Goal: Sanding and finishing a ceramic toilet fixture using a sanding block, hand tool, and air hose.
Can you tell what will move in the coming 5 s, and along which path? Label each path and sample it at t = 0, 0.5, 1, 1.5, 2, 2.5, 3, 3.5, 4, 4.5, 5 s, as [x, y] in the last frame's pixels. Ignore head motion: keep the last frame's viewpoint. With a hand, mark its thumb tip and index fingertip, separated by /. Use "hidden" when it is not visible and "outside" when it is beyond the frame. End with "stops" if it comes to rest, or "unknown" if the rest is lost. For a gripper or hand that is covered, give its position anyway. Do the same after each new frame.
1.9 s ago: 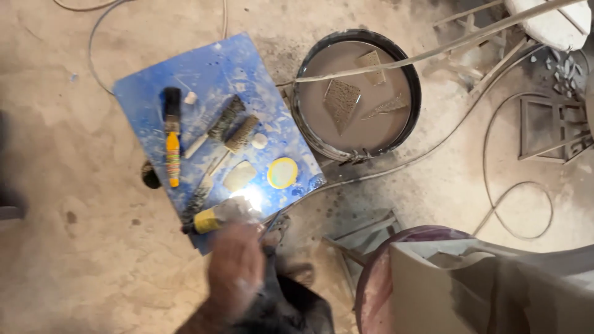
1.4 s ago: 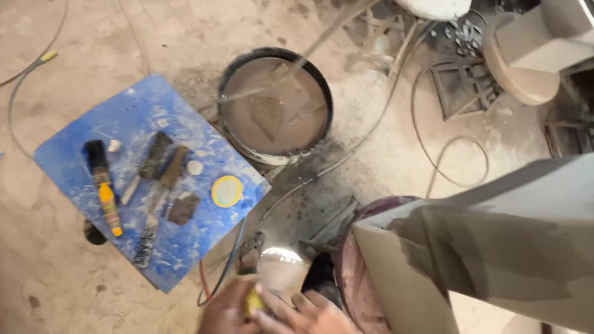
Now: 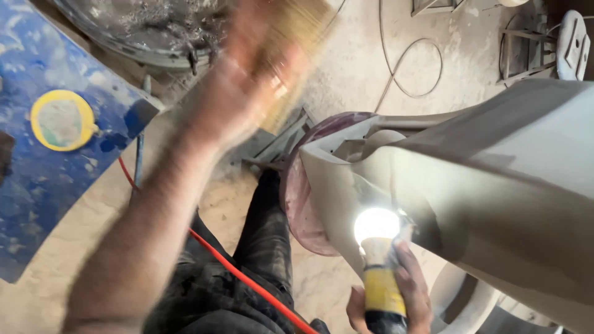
yellow work lamp with red cord: [381, 271] [392, 280] [397, 284] [353, 245] [373, 276] [358, 274] [365, 315] outside [322, 324] outside [357, 294]
rectangular yellow sponge: [292, 56] [404, 139] [358, 200] [285, 131] [369, 214] [285, 161] [44, 11] stops
small gray sanding pad: [5, 155] [5, 155] [5, 155] [5, 155] [5, 155] [5, 155] [5, 155] [5, 155] outside [196, 199] [348, 157]
left hand: [290, 63]/[275, 13] [395, 171]/[389, 157] [358, 202]/[356, 195] [287, 150]/[284, 113] [361, 210]/[378, 202] unknown

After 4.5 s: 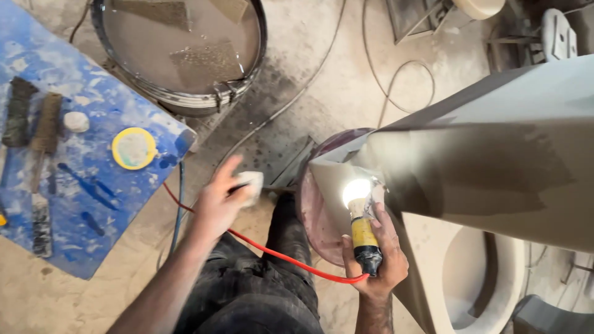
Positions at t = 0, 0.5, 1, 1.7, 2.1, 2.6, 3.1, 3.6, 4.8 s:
yellow work lamp with red cord: [363, 225] [373, 207] [379, 222] [377, 220] [378, 221] [379, 221] [379, 222] stops
small gray sanding pad: [249, 186] [354, 143] [345, 136] [351, 128] [350, 138] [363, 133] [371, 128] [369, 134] [404, 116]
left hand: [250, 189]/[246, 168] [357, 141]/[355, 135] [353, 127]/[351, 122] [361, 131]/[359, 130] [359, 136]/[357, 133] [364, 134]/[360, 133] [382, 136]/[377, 131] [368, 129]/[364, 131] [390, 110]/[389, 106]
right hand: [346, 237]/[375, 220] [351, 223]/[378, 204] [353, 229]/[385, 214] [355, 234]/[388, 219] [355, 235]/[389, 220] [356, 236]/[391, 222] stops

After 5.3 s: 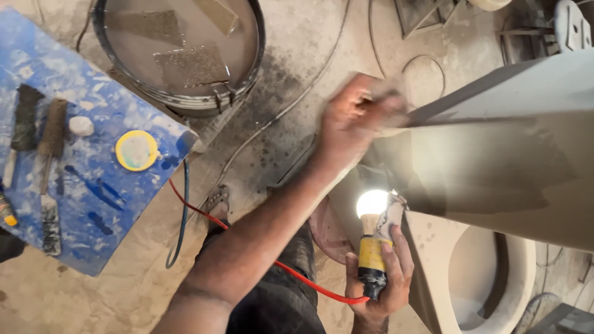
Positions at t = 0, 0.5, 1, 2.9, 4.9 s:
yellow work lamp with red cord: [373, 242] [380, 253] [371, 273] [419, 224] hidden
rectangular yellow sponge: [191, 67] [191, 67] [200, 72] [397, 125] [265, 97]
left hand: [390, 108]/[388, 100] [125, 216]/[123, 198] [188, 100]/[199, 56] [383, 150]/[383, 140] [261, 112]/[270, 102]
right hand: [351, 254]/[387, 243] [359, 265]/[398, 260] [355, 283]/[390, 273] [396, 245]/[418, 238] unknown

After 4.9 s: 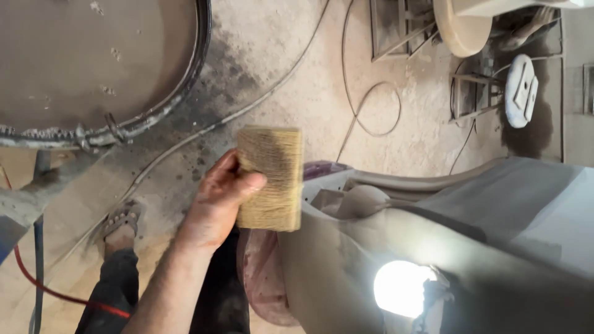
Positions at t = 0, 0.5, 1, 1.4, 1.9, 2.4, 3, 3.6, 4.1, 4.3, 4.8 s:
yellow work lamp with red cord: hidden hidden outside [406, 331] outside outside outside [350, 294] [349, 274] [349, 270] [354, 300]
rectangular yellow sponge: [270, 178] [427, 288] [84, 82] outside stops
yellow-handled paintbrush: outside outside outside outside outside [284, 291] [377, 278] [194, 291] [133, 314] [129, 330] outside
left hand: [255, 176]/[269, 152] [401, 284]/[428, 278] [94, 102]/[28, 40] [24, 320]/[20, 291] outside [275, 257]/[292, 222] [352, 266]/[365, 237] [209, 266]/[206, 237] [158, 293]/[161, 260] [155, 307]/[158, 274] [162, 327]/[167, 298]

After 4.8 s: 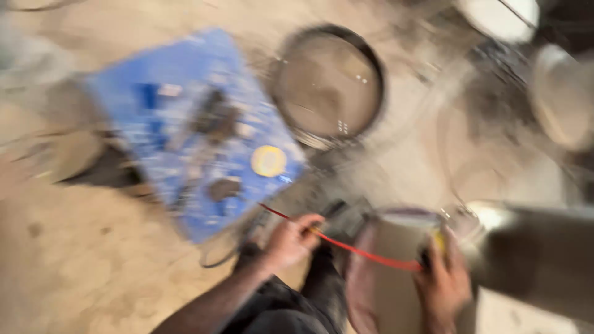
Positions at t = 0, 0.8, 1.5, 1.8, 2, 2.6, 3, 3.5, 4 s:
yellow work lamp with red cord: [444, 241] [429, 254] [423, 243] [441, 243] [435, 241] [439, 251] [441, 257] stops
yellow-handled paintbrush: [320, 221] [142, 92] hidden hidden hidden hidden hidden hidden [137, 98]
blue air hose with nozzle: [269, 200] [269, 200] [255, 193] [257, 189] [256, 191] [366, 210] [431, 210] [431, 210] [423, 215]
left hand: [318, 235]/[321, 221] [159, 106]/[144, 98] [268, 192]/[257, 187] [265, 184]/[260, 182] [258, 200]/[257, 194] [375, 228]/[362, 209] [435, 226]/[419, 207] [436, 227]/[417, 208] [425, 232]/[411, 211]
right hand: [428, 257]/[427, 236] [413, 269]/[423, 249] [408, 259]/[414, 239] [421, 255]/[427, 238] [420, 257]/[424, 239] [419, 259]/[430, 249] [414, 263]/[438, 258] stops

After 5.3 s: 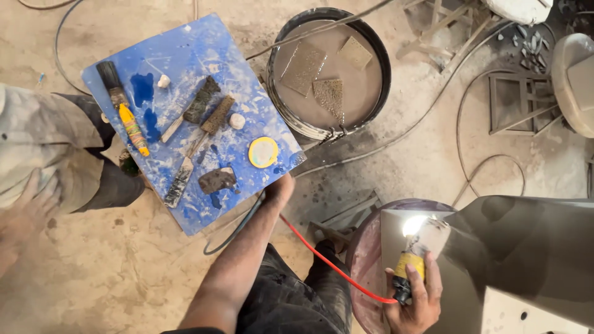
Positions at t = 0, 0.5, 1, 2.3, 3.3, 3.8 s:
yellow work lamp with red cord: [413, 258] [395, 252] [442, 272] [441, 286] [437, 288] [435, 288]
small gray sanding pad: [217, 180] [263, 188] [306, 196] [447, 193] [458, 190] [476, 192]
blue air hose with nozzle: [260, 199] [271, 187] stops
left hand: [291, 167]/[287, 157] [243, 206]/[226, 175] [283, 206]/[283, 190] [438, 192]/[436, 191] [450, 192]/[451, 190] [461, 193]/[459, 192]
right hand: [389, 272]/[409, 265] [380, 272]/[398, 257] [411, 274]/[441, 274] [410, 294]/[445, 295] [406, 293]/[442, 296] [405, 294]/[442, 297]

